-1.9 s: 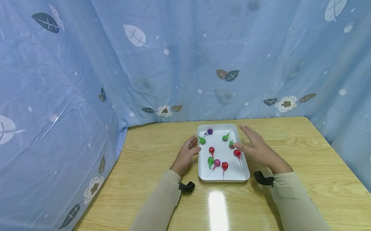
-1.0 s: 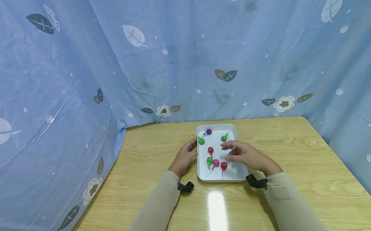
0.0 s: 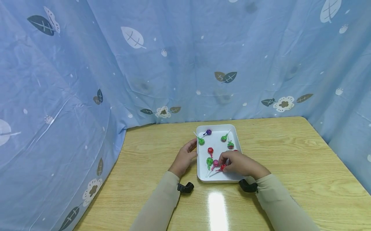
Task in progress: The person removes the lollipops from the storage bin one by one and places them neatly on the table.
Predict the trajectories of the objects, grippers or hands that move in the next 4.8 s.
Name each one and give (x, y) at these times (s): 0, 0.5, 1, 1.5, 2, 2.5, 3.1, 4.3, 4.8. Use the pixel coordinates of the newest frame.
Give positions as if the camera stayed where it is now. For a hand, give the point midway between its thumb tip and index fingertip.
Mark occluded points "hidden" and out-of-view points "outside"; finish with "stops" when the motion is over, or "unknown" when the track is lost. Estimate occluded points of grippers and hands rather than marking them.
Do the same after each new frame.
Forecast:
red lollipop: (222, 167) (222, 167) (223, 161) (226, 153) (235, 143) (248, 137) (255, 136) (254, 126) (255, 123)
right hand: (223, 170) (223, 170) (224, 163) (227, 154) (237, 143) (250, 137) (257, 136) (256, 128) (257, 128)

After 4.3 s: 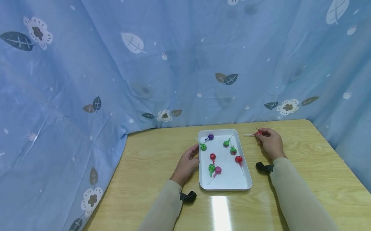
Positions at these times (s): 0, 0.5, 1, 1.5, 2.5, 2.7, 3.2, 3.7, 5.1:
right hand: (259, 132) (260, 132) (264, 130) (265, 130) (253, 125) (242, 124) (222, 129) (210, 132) (204, 149)

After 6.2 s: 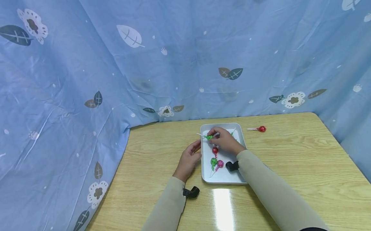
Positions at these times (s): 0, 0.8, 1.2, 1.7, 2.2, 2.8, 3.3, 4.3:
green lollipop: (209, 137) (210, 134) (211, 131) (221, 126) (233, 122) (242, 123) (250, 127) (262, 132)
right hand: (209, 139) (211, 135) (211, 131) (221, 126) (234, 122) (244, 122) (252, 126) (265, 131)

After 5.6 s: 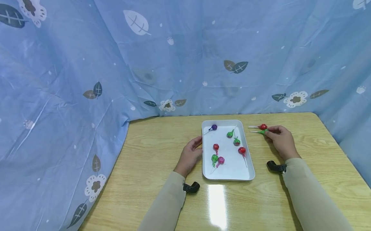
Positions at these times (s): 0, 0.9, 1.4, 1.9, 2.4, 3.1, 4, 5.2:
right hand: (268, 130) (271, 129) (271, 129) (271, 124) (261, 118) (238, 119) (222, 119) (216, 123)

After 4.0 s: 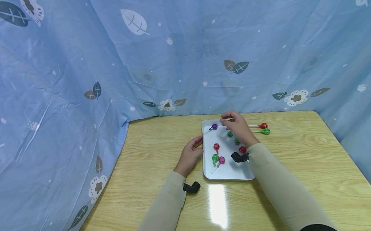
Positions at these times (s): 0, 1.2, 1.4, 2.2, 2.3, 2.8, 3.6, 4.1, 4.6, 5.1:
right hand: (222, 118) (216, 122) (215, 123) (214, 126) (213, 126) (213, 132) (212, 134) (214, 128) (214, 129) (216, 126)

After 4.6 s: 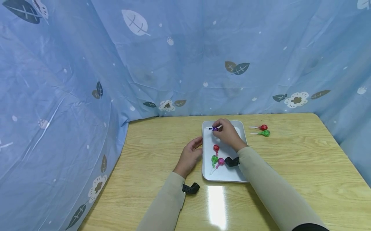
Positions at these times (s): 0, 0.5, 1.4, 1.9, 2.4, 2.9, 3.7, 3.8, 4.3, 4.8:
purple lollipop: (214, 129) (217, 127) (225, 123) (231, 123) (236, 123) (242, 123) (251, 127) (252, 128) (256, 130) (259, 133)
right hand: (214, 130) (216, 128) (225, 124) (232, 123) (237, 124) (244, 123) (252, 127) (253, 128) (258, 130) (261, 133)

